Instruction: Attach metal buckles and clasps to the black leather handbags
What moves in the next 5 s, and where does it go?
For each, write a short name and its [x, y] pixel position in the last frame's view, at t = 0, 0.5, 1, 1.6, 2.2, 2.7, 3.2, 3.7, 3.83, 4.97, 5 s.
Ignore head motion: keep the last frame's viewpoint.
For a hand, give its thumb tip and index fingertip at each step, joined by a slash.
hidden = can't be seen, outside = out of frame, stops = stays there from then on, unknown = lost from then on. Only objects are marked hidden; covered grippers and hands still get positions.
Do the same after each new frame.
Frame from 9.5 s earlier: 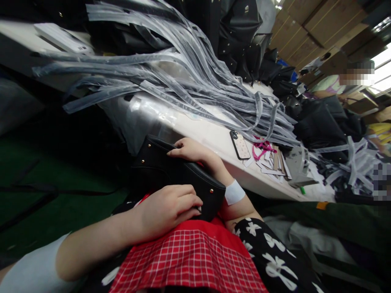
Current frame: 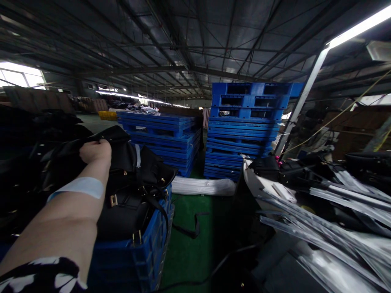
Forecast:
black leather handbag with gold hardware: hidden outside outside outside [309, 276] outside outside outside outside hidden hidden

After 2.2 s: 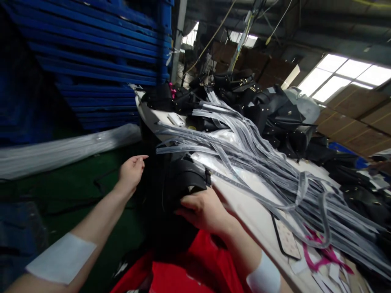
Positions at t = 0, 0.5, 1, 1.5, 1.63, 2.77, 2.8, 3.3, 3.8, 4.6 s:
black leather handbag with gold hardware: [177, 186] [196, 217] [203, 239] [220, 236] [220, 236] hidden hidden [218, 230] [201, 235] [206, 235]
left hand: [145, 159]/[148, 159] [180, 182]/[180, 184] [202, 219]/[194, 209] [204, 232]/[208, 214] [205, 220]/[205, 208] unknown
right hand: [176, 214]/[186, 218] [213, 243]/[216, 248] [228, 257]/outside [226, 290]/outside [212, 254]/outside unknown

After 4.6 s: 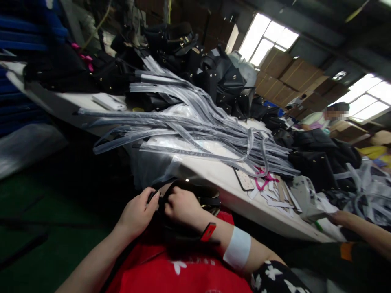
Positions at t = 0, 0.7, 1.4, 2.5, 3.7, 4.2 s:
black leather handbag with gold hardware: [182, 212] [179, 208] [178, 205] [179, 208] [192, 201] [191, 209]
right hand: [165, 208]/[168, 211] [158, 209]/[164, 205] [206, 201]/[194, 198] [191, 196]/[184, 203] [193, 196]/[190, 196] [197, 190]/[197, 196]

